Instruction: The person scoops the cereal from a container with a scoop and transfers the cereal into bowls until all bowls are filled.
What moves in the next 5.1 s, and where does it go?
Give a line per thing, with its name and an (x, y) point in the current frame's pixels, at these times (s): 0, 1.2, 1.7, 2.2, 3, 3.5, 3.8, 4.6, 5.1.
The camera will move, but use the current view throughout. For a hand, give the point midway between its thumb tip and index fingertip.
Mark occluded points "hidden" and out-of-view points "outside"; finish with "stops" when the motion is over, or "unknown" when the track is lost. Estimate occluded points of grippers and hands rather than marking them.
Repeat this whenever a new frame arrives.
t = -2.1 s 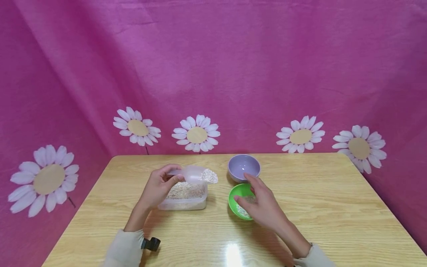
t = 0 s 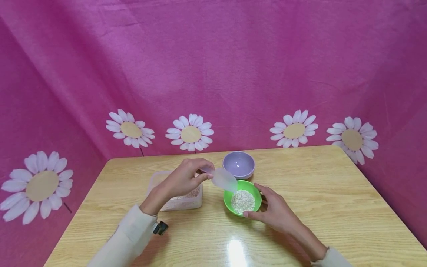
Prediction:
translucent plastic scoop: (222, 178) (189, 176) (165, 178) (152, 181) (162, 191) (173, 191) (176, 190) (176, 190) (171, 188)
left hand: (217, 173) (183, 174) (160, 176) (149, 179) (162, 186) (172, 187) (175, 187) (175, 188) (170, 185)
right hand: (250, 195) (241, 185) (222, 185) (206, 188) (199, 187) (200, 185) stops

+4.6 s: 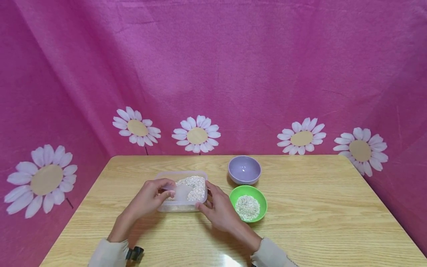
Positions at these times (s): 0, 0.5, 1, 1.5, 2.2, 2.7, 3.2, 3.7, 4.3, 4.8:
translucent plastic scoop: (181, 191) (175, 189) (165, 181) (163, 178) (194, 175) (218, 181) (228, 186) (229, 181) (228, 181) (211, 181)
left hand: (180, 189) (174, 186) (163, 179) (159, 176) (190, 173) (213, 177) (225, 182) (225, 175) (223, 175) (205, 176)
right hand: (205, 188) (206, 187) (211, 182) (215, 181) (250, 184) (258, 195) (256, 199) (256, 200) (255, 200) (254, 189)

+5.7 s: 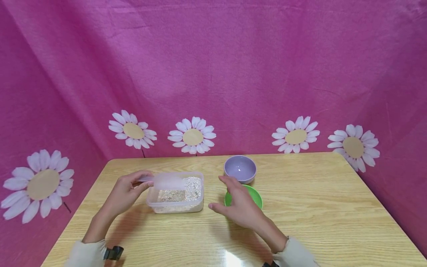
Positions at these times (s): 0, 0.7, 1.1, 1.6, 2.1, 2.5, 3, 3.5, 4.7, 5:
translucent plastic scoop: (164, 180) (155, 186) (159, 191) (171, 193) (177, 192) (177, 193) (177, 193) (169, 185) (191, 179) (208, 183)
left hand: (160, 179) (153, 183) (159, 186) (170, 189) (176, 190) (176, 190) (175, 189) (166, 183) (186, 178) (203, 180)
right hand: (217, 188) (201, 189) (201, 188) (200, 187) (201, 188) (200, 188) (201, 187) (205, 183) (234, 185) (247, 186)

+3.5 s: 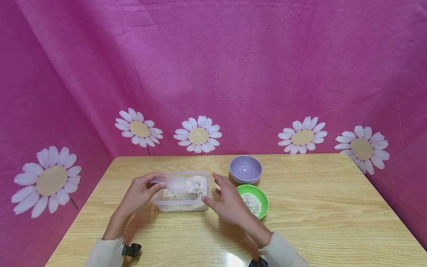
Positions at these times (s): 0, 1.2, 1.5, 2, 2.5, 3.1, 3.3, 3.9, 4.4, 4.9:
translucent plastic scoop: (175, 184) (197, 178) (214, 183) (227, 188) (230, 186) (231, 182) (230, 183) (219, 181) (195, 179) (174, 181)
left hand: (171, 181) (192, 177) (208, 179) (221, 183) (227, 182) (226, 177) (225, 177) (212, 177) (189, 177) (168, 179)
right hand: (211, 182) (240, 185) (253, 186) (257, 194) (257, 200) (257, 200) (257, 200) (253, 195) (242, 187) (225, 185)

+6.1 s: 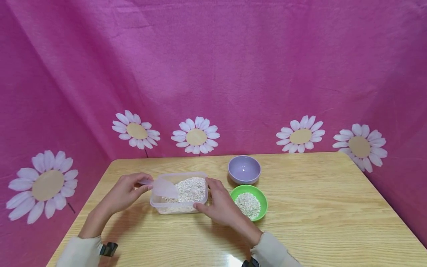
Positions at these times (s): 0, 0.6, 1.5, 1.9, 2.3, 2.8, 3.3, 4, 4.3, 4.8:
translucent plastic scoop: (161, 187) (164, 192) (180, 193) (182, 194) (181, 193) (175, 187) (167, 179) (187, 178) (201, 181) (219, 185)
left hand: (159, 183) (164, 187) (180, 191) (180, 192) (180, 191) (173, 184) (163, 178) (182, 177) (196, 179) (215, 181)
right hand: (204, 187) (204, 188) (204, 188) (204, 188) (204, 188) (206, 186) (207, 183) (229, 186) (246, 186) (259, 190)

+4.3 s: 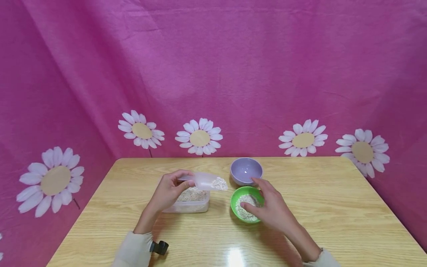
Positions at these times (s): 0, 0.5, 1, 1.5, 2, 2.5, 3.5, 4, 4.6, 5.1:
translucent plastic scoop: (204, 181) (222, 185) (230, 187) (232, 186) (229, 185) (221, 183) (170, 183) (162, 184) (177, 192) (188, 193)
left hand: (198, 179) (217, 181) (225, 183) (228, 180) (225, 179) (215, 178) (166, 180) (160, 181) (177, 189) (186, 192)
right hand: (248, 188) (260, 192) (257, 200) (257, 201) (257, 201) (257, 197) (221, 191) (208, 192) stops

